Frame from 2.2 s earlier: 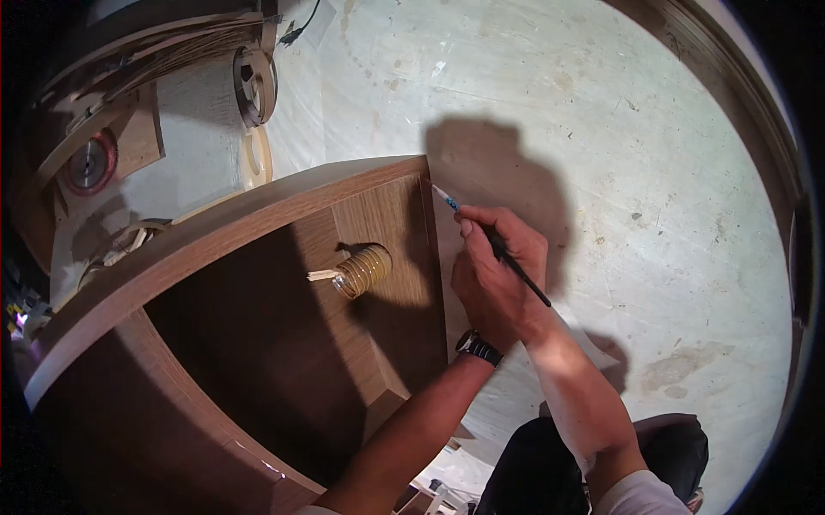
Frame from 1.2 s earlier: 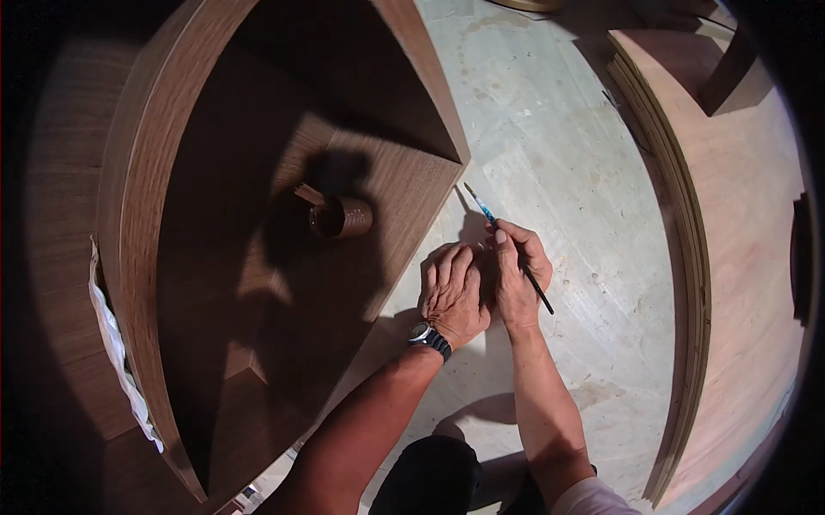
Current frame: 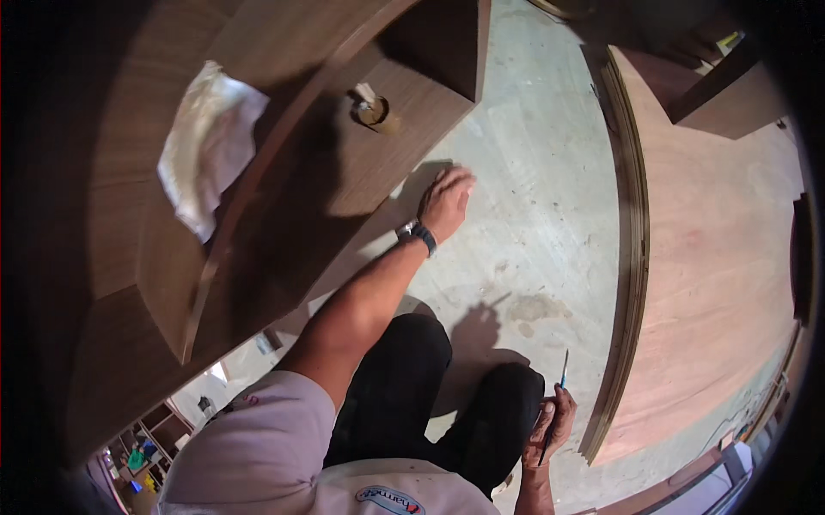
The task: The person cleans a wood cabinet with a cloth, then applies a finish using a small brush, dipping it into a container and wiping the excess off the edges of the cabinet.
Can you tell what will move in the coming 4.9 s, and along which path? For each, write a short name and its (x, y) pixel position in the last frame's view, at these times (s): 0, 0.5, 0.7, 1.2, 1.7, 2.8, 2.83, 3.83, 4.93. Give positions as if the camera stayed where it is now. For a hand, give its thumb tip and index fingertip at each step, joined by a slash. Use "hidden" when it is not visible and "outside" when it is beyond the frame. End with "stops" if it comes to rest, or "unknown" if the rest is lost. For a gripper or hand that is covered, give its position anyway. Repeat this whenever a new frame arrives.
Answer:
small blue and black paintbrush: (557, 406) (579, 411) (582, 427) (567, 471) (584, 444) (581, 452) (580, 451) (583, 428) (547, 394)
small brown can with wooden sticks: (376, 115) (376, 115) (376, 115) (388, 115) (307, 185) (293, 194) stops
stained white cloth: (206, 144) (206, 144) (206, 144) (206, 144) (206, 144) (246, 95) (240, 97) (336, 267) (394, 106)
left hand: (472, 189)/(468, 180) (391, 217)/(361, 186) (395, 135)/(354, 116) (414, 120)/(383, 111) (336, 175)/(308, 174) (244, 88)/(221, 75) (233, 91)/(217, 79) (315, 277)/(323, 220) (433, 105)/(434, 97)
right hand: (550, 408)/(558, 391) (576, 405)/(579, 390) (573, 428)/(578, 415) (571, 464)/(577, 455) (587, 437)/(593, 423) (575, 452)/(581, 437) (575, 451)/(582, 436) (580, 429)/(586, 414) (547, 385)/(548, 374)

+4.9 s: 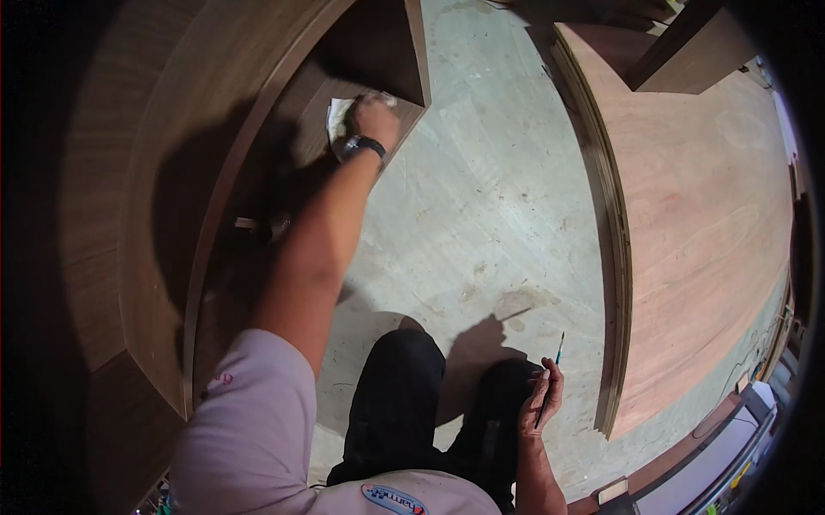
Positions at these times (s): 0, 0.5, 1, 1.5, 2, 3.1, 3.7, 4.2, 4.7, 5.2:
stained white cloth: (348, 121) (360, 121) (357, 123) (310, 85) (311, 96) (311, 111) (300, 116) (328, 112) (376, 133) (387, 216)
left hand: (387, 114)/(387, 105) (405, 117)/(404, 110) (407, 110)/(402, 110) (345, 91)/(342, 95) (343, 88)/(341, 89) (350, 98)/(347, 90) (314, 119)/(311, 107) (366, 89)/(361, 89) (428, 117)/(419, 109) (428, 188)/(428, 167)

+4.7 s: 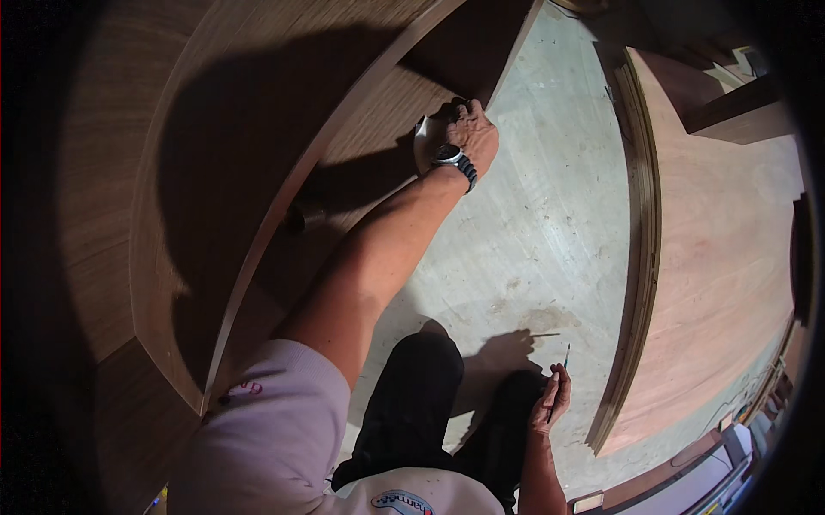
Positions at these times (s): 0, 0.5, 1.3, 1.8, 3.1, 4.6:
stained white cloth: (436, 135) (453, 212) (336, 265) (337, 267) (324, 293) (338, 289)
left hand: (485, 124)/(477, 113) (481, 198)/(483, 176) (304, 268)/(301, 271) (331, 262)/(293, 264) (329, 287)/(327, 283) (343, 287)/(322, 290)
right hand: (558, 375)/(558, 366) (565, 378)/(567, 366) (564, 370)/(568, 357) (569, 369)/(574, 357) stops

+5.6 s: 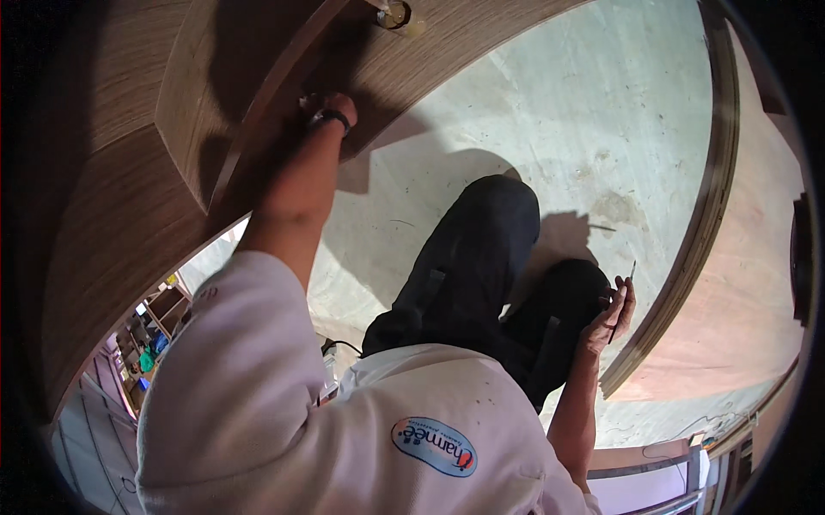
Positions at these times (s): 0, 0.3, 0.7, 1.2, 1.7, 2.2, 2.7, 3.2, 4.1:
stained white cloth: (309, 104) (329, 133) (301, 111) (326, 100) (359, 135) (330, 104) (351, 140) (305, 97) (398, 188)
left hand: (346, 113)/(341, 112) (350, 136)/(336, 121) (338, 116)/(332, 115) (343, 101)/(346, 104) (381, 138)/(368, 137) (347, 98)/(347, 101) (358, 137)/(346, 128) (316, 89)/(305, 85) (385, 176)/(389, 163)

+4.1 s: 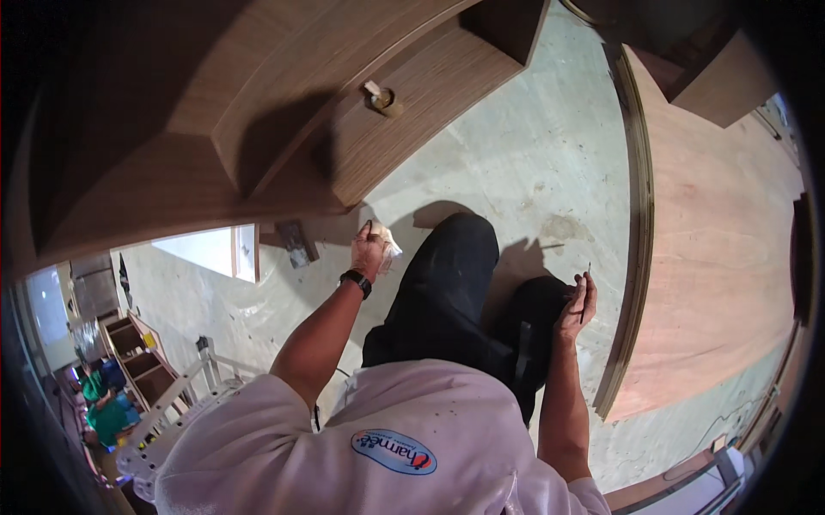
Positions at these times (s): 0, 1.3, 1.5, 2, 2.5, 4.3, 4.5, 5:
small blue and black paintbrush: (586, 292) (605, 364) (602, 351) (608, 331) (606, 324) (602, 347) (609, 347) (615, 331)
small brown can with wooden sticks: (385, 102) (385, 102) (385, 102) (385, 102) (387, 101) outside outside outside
stained white cloth: (384, 242) (376, 264) (382, 222) (414, 152) (410, 147) (406, 36) (435, 106) (437, 170)
left hand: (374, 230)/(376, 222) (375, 264)/(377, 253) (384, 214)/(374, 195) (397, 138)/(384, 122) (406, 119)/(384, 111) (397, 4)/outside (412, 52)/(414, 63) (409, 148)/(437, 144)
right hand: (583, 279)/(584, 272) (605, 353)/(611, 344) (604, 343)/(609, 334) (602, 317)/(606, 310) (603, 313)/(606, 306) (602, 338)/(606, 329) (607, 337)/(611, 328) (614, 321)/(620, 311)

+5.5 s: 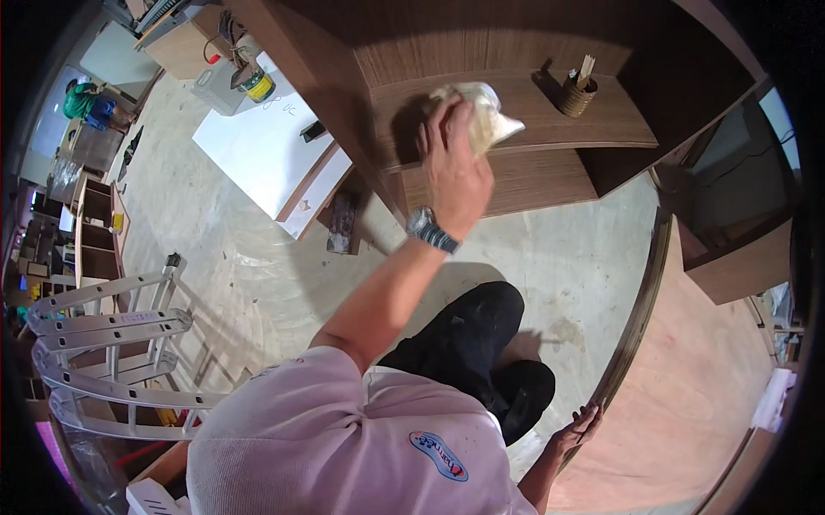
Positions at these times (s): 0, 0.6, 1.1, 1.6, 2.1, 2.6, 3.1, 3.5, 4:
small blue and black paintbrush: (593, 420) (575, 440) (590, 426) (587, 432) (588, 441) (587, 444) (581, 454) (580, 453) (572, 452)
stained white cloth: (480, 116) (410, 91) (413, 94) (412, 101) (420, 109) (423, 141) (422, 122) (472, 86) (405, 91)
left hand: (470, 145)/(466, 106) (433, 105)/(395, 89) (432, 108)/(389, 91) (432, 113)/(391, 97) (446, 115)/(395, 103) (446, 152)/(400, 132) (442, 130)/(397, 114) (490, 99)/(459, 75) (426, 103)/(401, 87)
right hand: (595, 409)/(598, 402) (579, 429)/(583, 423) (592, 414)/(595, 408) (591, 423)/(594, 415) (592, 429)/(596, 422) (588, 433)/(592, 427) (586, 443)/(589, 436) (584, 441)/(587, 435) (578, 439)/(580, 432)

